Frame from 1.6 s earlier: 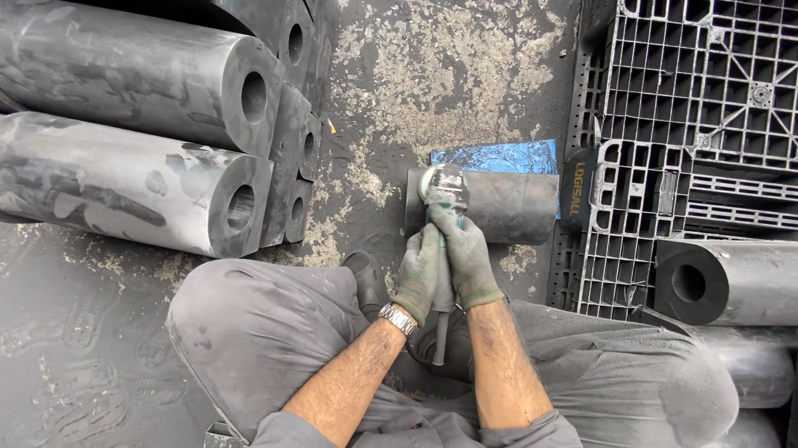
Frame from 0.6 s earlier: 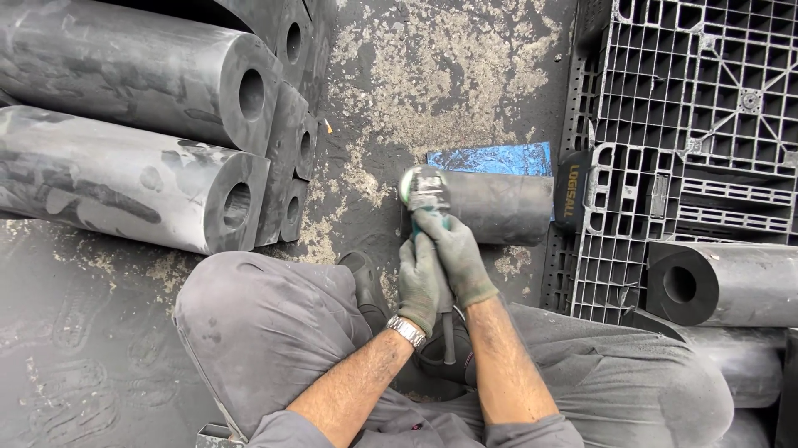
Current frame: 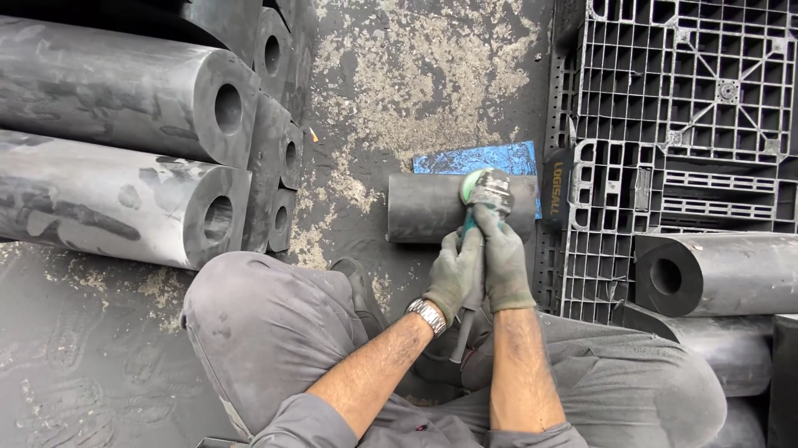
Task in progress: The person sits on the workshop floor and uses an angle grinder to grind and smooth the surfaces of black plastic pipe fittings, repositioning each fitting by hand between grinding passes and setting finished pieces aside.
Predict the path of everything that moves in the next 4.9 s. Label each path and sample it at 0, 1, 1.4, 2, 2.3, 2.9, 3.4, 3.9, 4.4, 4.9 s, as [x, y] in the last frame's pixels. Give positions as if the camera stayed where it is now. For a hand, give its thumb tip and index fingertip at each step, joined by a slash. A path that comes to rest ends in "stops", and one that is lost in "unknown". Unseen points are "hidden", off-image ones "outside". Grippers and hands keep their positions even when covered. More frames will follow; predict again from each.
teal angle grinder with green disc: [479, 231] [500, 217] [638, 244] [682, 310] [692, 320] [673, 318] [662, 325] [655, 318] stops
black D-shaped hollow fitting: [451, 208] [451, 208] [451, 208] [453, 211] [445, 214] [372, 199] [388, 207] [358, 210] [370, 194] [369, 200]
left hand: [472, 229]/[463, 234] [498, 216]/[482, 217] [558, 240]/[546, 241] [512, 236]/[511, 227] [459, 229]/[475, 219] [425, 211]/[381, 194] [399, 178]/[366, 136] [431, 195]/[418, 153] [329, 147]/[300, 129] [406, 194]/[405, 157]
right hand: [482, 210]/[472, 218] [511, 196]/[494, 205] [690, 226]/[645, 216] [744, 305]/[673, 282] [750, 318]/[692, 287] [718, 311]/[674, 283] [713, 313]/[664, 284] [696, 310]/[654, 286] [714, 302]/[657, 280] [707, 303]/[653, 281]

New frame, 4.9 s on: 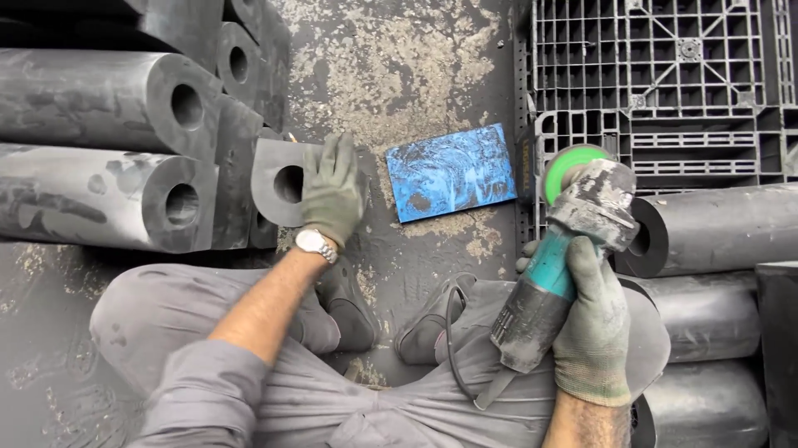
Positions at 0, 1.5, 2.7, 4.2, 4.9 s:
teal angle grinder with green disc: [557, 261] [542, 264] [415, 234] [526, 183] [625, 236]
black D-shaped hollow fitting: [303, 183] [361, 185] [394, 189] [415, 181] [414, 183]
left hand: [355, 180]/[350, 145] [340, 173]/[327, 173] [394, 235]/[402, 235] [476, 186]/[489, 204] [493, 206]/[492, 201]
right hand: [591, 241]/[561, 231] [571, 246]/[537, 240] [407, 218]/[412, 224] [553, 158]/[528, 164] [688, 222]/[625, 213]

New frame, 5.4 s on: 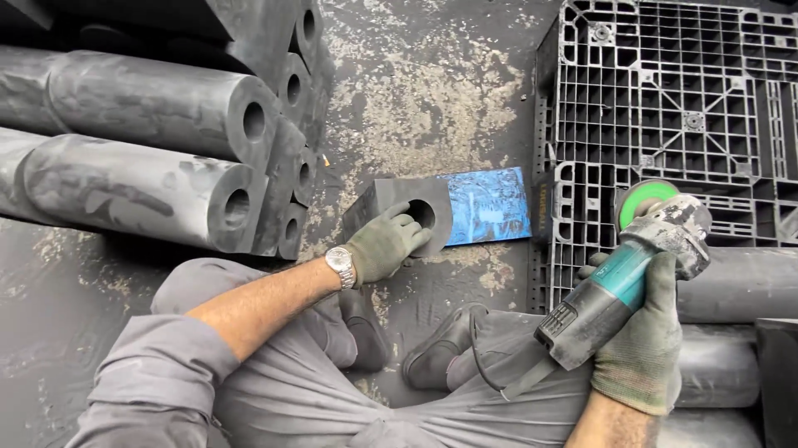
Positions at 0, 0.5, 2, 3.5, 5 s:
teal angle grinder with green disc: [622, 276] [724, 237] [587, 181] hidden hidden
black D-shaped hollow fitting: [399, 214] [394, 214] [407, 195] [140, 165] outside
left hand: [409, 250]/[426, 235] [406, 259]/[427, 230] [433, 253]/[442, 221] [57, 235]/[84, 231] outside
right hand: [674, 258]/[613, 255] [767, 267]/[721, 197] [561, 211]/[586, 180] [323, 101]/[312, 110] [192, 201]/[197, 172]

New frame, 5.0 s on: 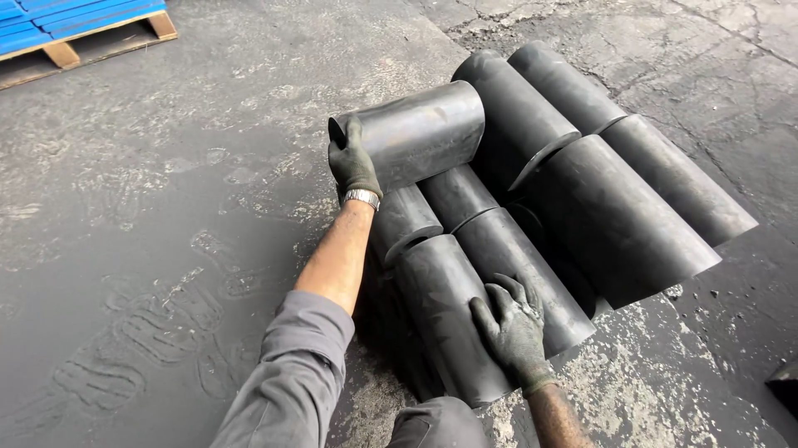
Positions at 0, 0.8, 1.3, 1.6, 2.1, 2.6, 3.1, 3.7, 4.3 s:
left hand: [353, 118]/[332, 120] [464, 258]/[455, 242] outside outside outside outside outside outside outside
right hand: [475, 304]/[489, 286] [500, 334]/[511, 326] outside outside outside outside outside outside outside

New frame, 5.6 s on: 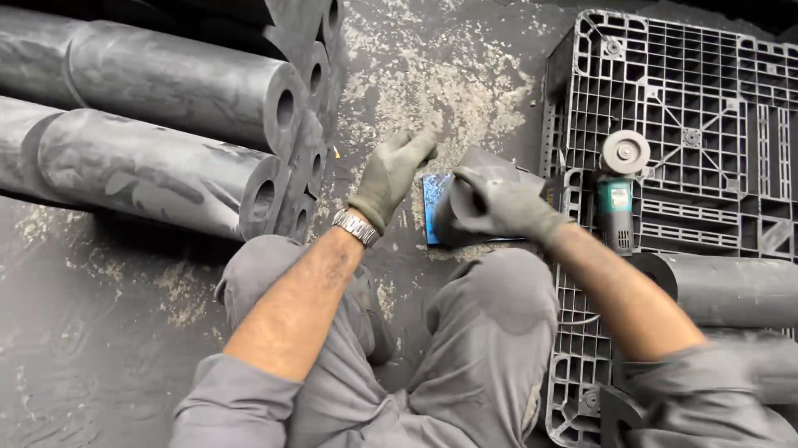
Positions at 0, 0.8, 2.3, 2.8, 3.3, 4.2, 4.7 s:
teal angle grinder with green disc: [617, 193] [617, 193] [617, 193] [617, 193] [615, 191] [604, 167] [531, 281]
black D-shaped hollow fitting: [489, 193] [495, 188] [481, 171] [445, 188] [460, 193] stops
blue rectangular board: [436, 212] [436, 212] [519, 196] [479, 232] [412, 210] stops
left hand: [434, 142]/[435, 155] [469, 132]/[462, 135] [459, 184]/[436, 144] [433, 176]/[409, 164] [447, 185]/[424, 168] [449, 188]/[418, 168] [507, 313]/[508, 308]
right hand: [457, 224]/[458, 167] [454, 183]/[467, 162] [510, 214]/[528, 215] [482, 225]/[501, 231] [602, 208]/[639, 220] [586, 179]/[587, 188] [561, 284]/[518, 250]

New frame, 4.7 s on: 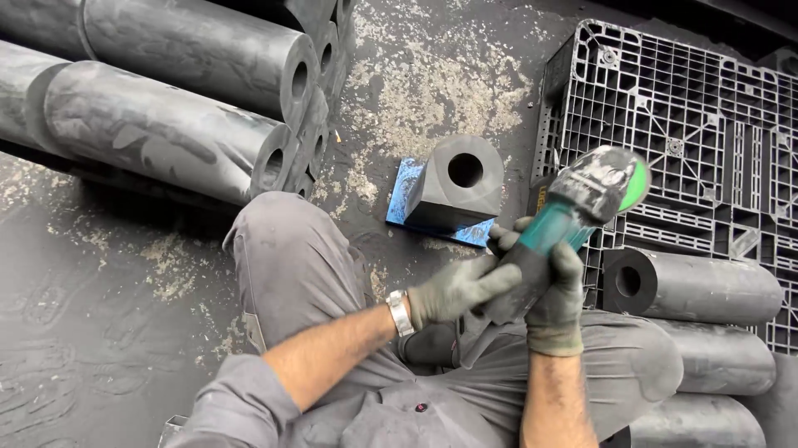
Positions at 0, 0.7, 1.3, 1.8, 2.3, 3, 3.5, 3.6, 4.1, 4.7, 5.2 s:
teal angle grinder with green disc: [554, 233] [494, 266] [480, 253] [480, 251] [476, 250] [503, 256] [511, 256] [504, 255] [531, 273] [507, 248] [503, 236]
left hand: [512, 276]/[509, 276] [489, 294]/[491, 312] [479, 279]/[480, 294] [480, 278]/[484, 295] [475, 277]/[482, 294] [500, 284]/[499, 305] [508, 281]/[503, 303] [501, 281]/[507, 297] [535, 314]/[513, 310] [506, 273]/[498, 291] [501, 260]/[494, 285]
right hand: [564, 249]/[522, 221] [492, 256]/[486, 257] [480, 244]/[470, 249] [480, 240]/[474, 246] [474, 240]/[470, 245] [506, 244]/[498, 251] [514, 242]/[505, 251] [505, 245]/[500, 250] [549, 271]/[510, 266] [518, 250]/[499, 246] [513, 236]/[490, 236]

